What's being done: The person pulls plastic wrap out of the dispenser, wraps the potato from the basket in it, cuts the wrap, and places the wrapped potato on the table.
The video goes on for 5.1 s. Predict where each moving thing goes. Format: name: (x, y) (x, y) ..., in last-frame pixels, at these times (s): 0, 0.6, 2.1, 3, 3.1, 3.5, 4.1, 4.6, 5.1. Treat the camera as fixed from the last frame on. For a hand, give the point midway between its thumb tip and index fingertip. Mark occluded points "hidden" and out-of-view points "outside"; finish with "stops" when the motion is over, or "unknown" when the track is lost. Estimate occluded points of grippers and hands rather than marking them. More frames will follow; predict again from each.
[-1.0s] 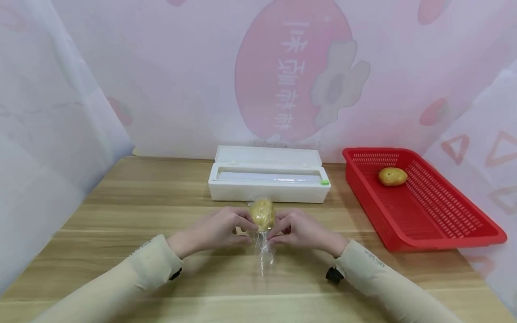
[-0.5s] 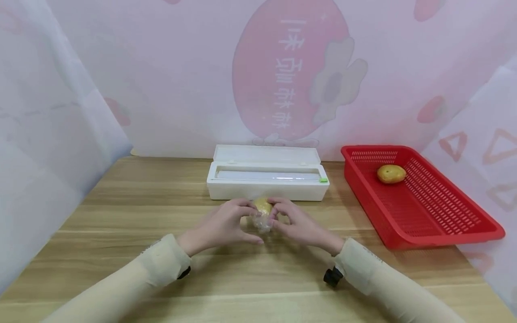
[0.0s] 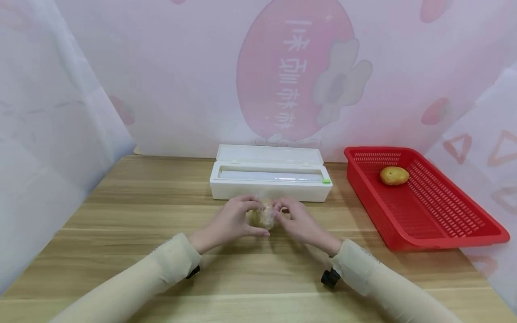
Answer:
potato in clear plastic wrap: (262, 215) (263, 220) (265, 224) stops
left hand: (257, 221) (257, 216) (253, 202) (257, 210) (256, 210) (257, 213) (243, 211) (253, 214) (260, 232)

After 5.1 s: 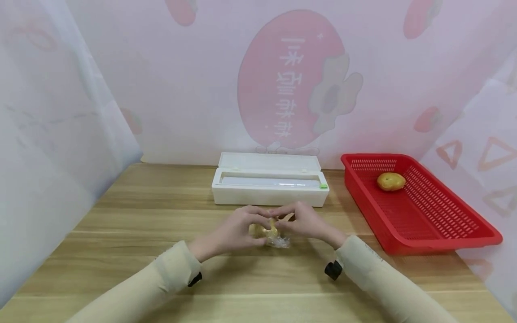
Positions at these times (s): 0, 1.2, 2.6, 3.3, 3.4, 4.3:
left hand: (259, 234) (254, 227) (253, 224) (249, 227) (247, 225) (253, 225)

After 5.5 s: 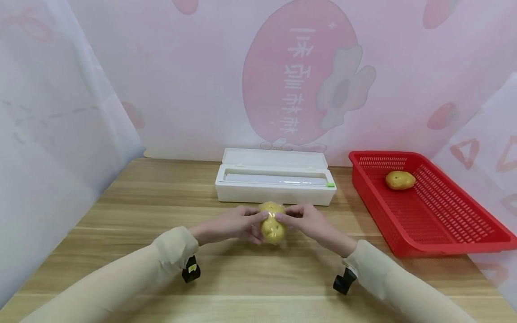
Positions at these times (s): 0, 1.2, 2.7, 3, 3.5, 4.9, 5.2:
potato in clear plastic wrap: (272, 223) (274, 230) (273, 232) (273, 231) (272, 229) (199, 214) (171, 208)
left hand: (261, 217) (264, 231) (260, 237) (260, 236) (261, 224) (194, 212) (168, 206)
right hand: (266, 215) (266, 226) (268, 227) (268, 227) (267, 224) (279, 211) (279, 211)

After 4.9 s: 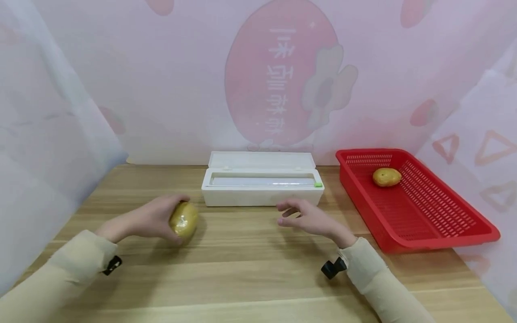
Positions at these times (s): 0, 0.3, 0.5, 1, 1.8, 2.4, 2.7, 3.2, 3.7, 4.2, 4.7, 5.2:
potato in clear plastic wrap: (184, 221) (156, 216) (146, 212) (139, 210) (135, 208) (131, 210) stops
left hand: (179, 218) (153, 213) (142, 210) (132, 210) (134, 204) (192, 181) (208, 183) (211, 183) (210, 183) (213, 184) (210, 180) (208, 178)
right hand: (267, 214) (267, 213) (268, 213) (269, 213) (290, 193) (298, 178) (299, 179) (302, 182) (300, 183) stops

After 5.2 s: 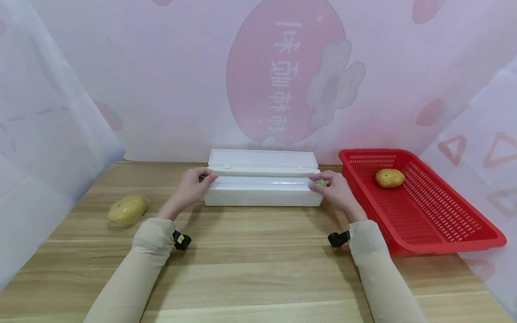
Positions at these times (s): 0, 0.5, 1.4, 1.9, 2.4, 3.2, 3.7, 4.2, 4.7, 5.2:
right hand: (299, 182) (300, 180) (292, 180) (293, 180) (294, 180) (293, 179) (287, 180) (286, 180) (285, 179) (278, 180)

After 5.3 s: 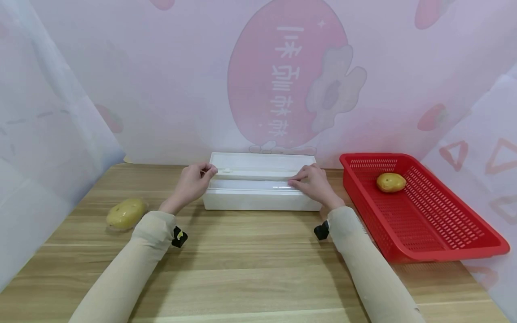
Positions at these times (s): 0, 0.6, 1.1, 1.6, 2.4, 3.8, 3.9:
left hand: (209, 171) (208, 170) (206, 168) (202, 160) stops
right hand: (279, 183) (283, 176) (285, 172) (288, 167) (286, 168) (295, 181) (295, 181)

